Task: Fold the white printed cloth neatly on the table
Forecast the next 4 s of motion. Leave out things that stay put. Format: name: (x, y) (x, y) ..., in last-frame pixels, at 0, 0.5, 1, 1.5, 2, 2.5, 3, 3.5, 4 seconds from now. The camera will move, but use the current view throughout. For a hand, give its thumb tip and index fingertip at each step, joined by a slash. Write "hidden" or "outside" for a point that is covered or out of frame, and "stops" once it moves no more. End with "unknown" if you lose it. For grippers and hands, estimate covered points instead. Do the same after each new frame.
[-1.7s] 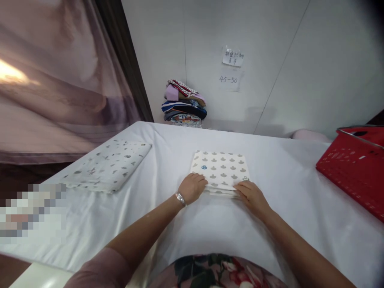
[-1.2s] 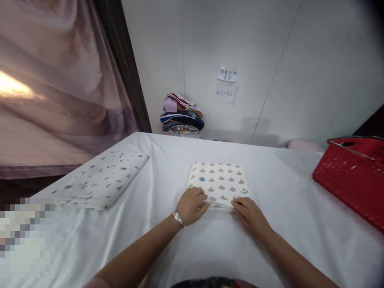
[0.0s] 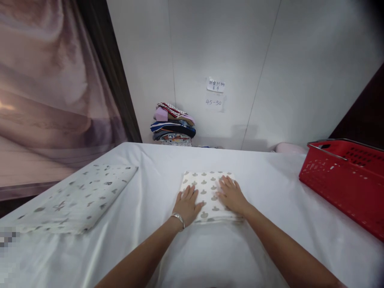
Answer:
white mushroom-print cloth: (209, 196) (211, 197) (223, 206) (227, 207) (224, 205) (221, 202) stops
left hand: (201, 204)/(198, 192) (192, 192)/(187, 183) (199, 214)/(194, 201) (200, 199)/(199, 188) (198, 198)/(197, 188) (224, 243)/(226, 232) (219, 234)/(221, 235) (224, 244)/(224, 235) (223, 244)/(224, 236)
right hand: (217, 196)/(218, 185) (228, 187)/(229, 179) (235, 184)/(233, 176) (211, 219)/(208, 203) (223, 217)/(216, 211) (259, 196)/(257, 198) (258, 196)/(258, 198) (254, 200)/(258, 206) (255, 201)/(259, 207)

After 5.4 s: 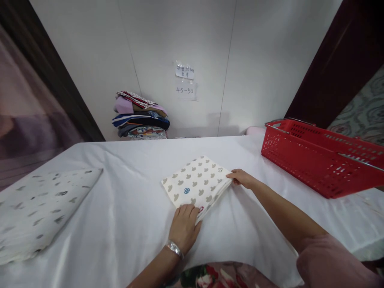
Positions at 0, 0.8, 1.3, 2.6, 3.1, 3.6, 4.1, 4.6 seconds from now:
left hand: (199, 219)/(201, 211) (202, 215)/(201, 212) (203, 210)/(206, 207) (203, 210)/(205, 211) (206, 221)/(209, 212) (191, 197)/(189, 186) (187, 192)/(185, 184) (173, 171)/(169, 164)
right hand: (226, 177)/(229, 178) (226, 177)/(229, 179) (227, 174)/(229, 178) (226, 187)/(220, 187) (214, 196)/(207, 189) (210, 198)/(203, 190) (218, 180)/(216, 173) (215, 177)/(216, 177)

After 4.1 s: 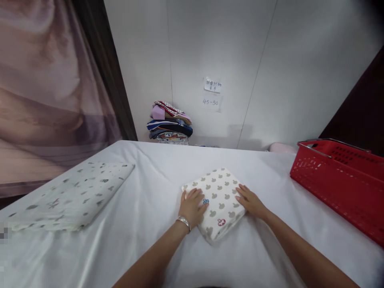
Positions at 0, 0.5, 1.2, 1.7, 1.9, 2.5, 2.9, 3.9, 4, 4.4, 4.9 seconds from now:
white mushroom-print cloth: (217, 201) (213, 197) (209, 195) (207, 194) (206, 194) (209, 196) (209, 196) (210, 200) (210, 201) (213, 210) (219, 219)
left hand: (205, 203)/(204, 194) (193, 178)/(190, 170) (204, 206)/(203, 193) (191, 218)/(192, 205) (179, 211)/(178, 205) (183, 214)/(180, 210) (182, 210)/(178, 210) (191, 201)/(190, 212) (186, 199)/(189, 213) (202, 243)/(181, 189) (192, 193)/(184, 182)
right hand: (238, 197)/(236, 189) (235, 193)/(236, 193) (215, 190)/(216, 180) (217, 206)/(214, 194) (216, 209)/(212, 198) (212, 222)/(201, 210) (213, 221)/(202, 210) (221, 215)/(214, 198) (227, 210)/(219, 193) (241, 195)/(226, 165) (218, 188)/(210, 173)

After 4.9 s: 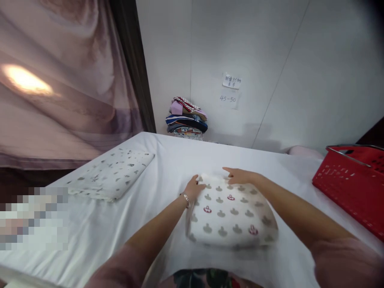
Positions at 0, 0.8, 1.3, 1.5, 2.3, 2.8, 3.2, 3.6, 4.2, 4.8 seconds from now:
white mushroom-print cloth: (230, 212) (227, 211) (226, 210) (226, 210) (228, 148) (218, 185) (219, 186) (219, 186) (218, 188) (217, 189)
left hand: (204, 184)/(198, 174) (206, 175)/(200, 180) (207, 176)/(199, 174) (208, 174)/(200, 174) (206, 146)/(201, 124) (194, 214)/(208, 201) (212, 206)/(213, 200) (214, 207)/(215, 208) (213, 212)/(216, 212) (210, 201)/(209, 190)
right hand: (230, 183)/(223, 168) (245, 182)/(248, 188) (242, 182)/(245, 182) (242, 180)/(244, 179) (265, 148)/(274, 126) (251, 209)/(241, 201) (243, 205)/(237, 200) (244, 207)/(236, 204) (231, 204)/(225, 192) (223, 190)/(220, 180)

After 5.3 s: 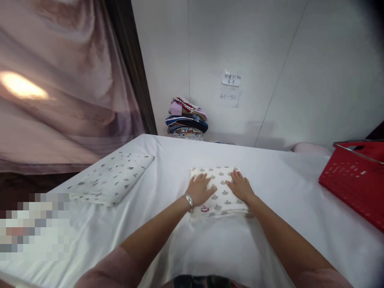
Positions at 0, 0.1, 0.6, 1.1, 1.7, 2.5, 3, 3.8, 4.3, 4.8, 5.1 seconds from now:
white mushroom-print cloth: (218, 192) (219, 193) (219, 193) (220, 192) (219, 193) (224, 192) (228, 197) (234, 193) (230, 188) stops
left hand: (215, 190)/(211, 180) (213, 181)/(208, 171) (211, 180)/(205, 170) (211, 180)/(206, 172) (213, 203)/(210, 191) (209, 207)/(197, 191) (209, 202)/(200, 193) (213, 187)/(211, 178) (244, 217)/(243, 203) (236, 213)/(242, 205) (236, 215)/(242, 205)
right hand: (228, 182)/(231, 174) (228, 182)/(231, 173) (225, 173)/(229, 165) (229, 176)/(231, 170) (231, 200)/(230, 189) (249, 193)/(255, 180) (242, 195)/(241, 182) (232, 225)/(228, 208) (277, 191)/(274, 191) (268, 187)/(271, 192) (264, 189)/(270, 194)

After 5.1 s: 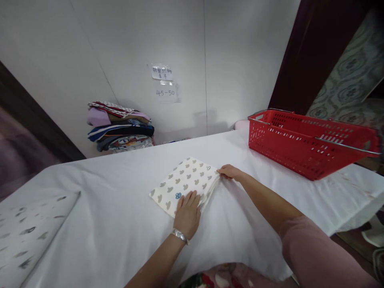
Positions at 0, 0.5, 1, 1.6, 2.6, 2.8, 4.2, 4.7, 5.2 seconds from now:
white mushroom-print cloth: (186, 185) (187, 185) (186, 186) (188, 186) (186, 188) (186, 193) (186, 190) (181, 190) (179, 192)
left hand: (197, 208)/(201, 196) (202, 217)/(203, 195) (195, 217)/(203, 197) (194, 217)/(203, 198) (203, 219)/(201, 200) (192, 196)/(187, 186) (157, 184)/(149, 175) (178, 199)/(174, 187) (173, 207)/(174, 198)
right hand: (216, 172)/(221, 174) (217, 173)/(220, 173) (216, 175)/(220, 176) (218, 173)/(220, 172) (204, 190)/(202, 180) (195, 179)/(193, 169) (203, 176)/(205, 176) (187, 175)/(188, 164) (191, 187)/(188, 182)

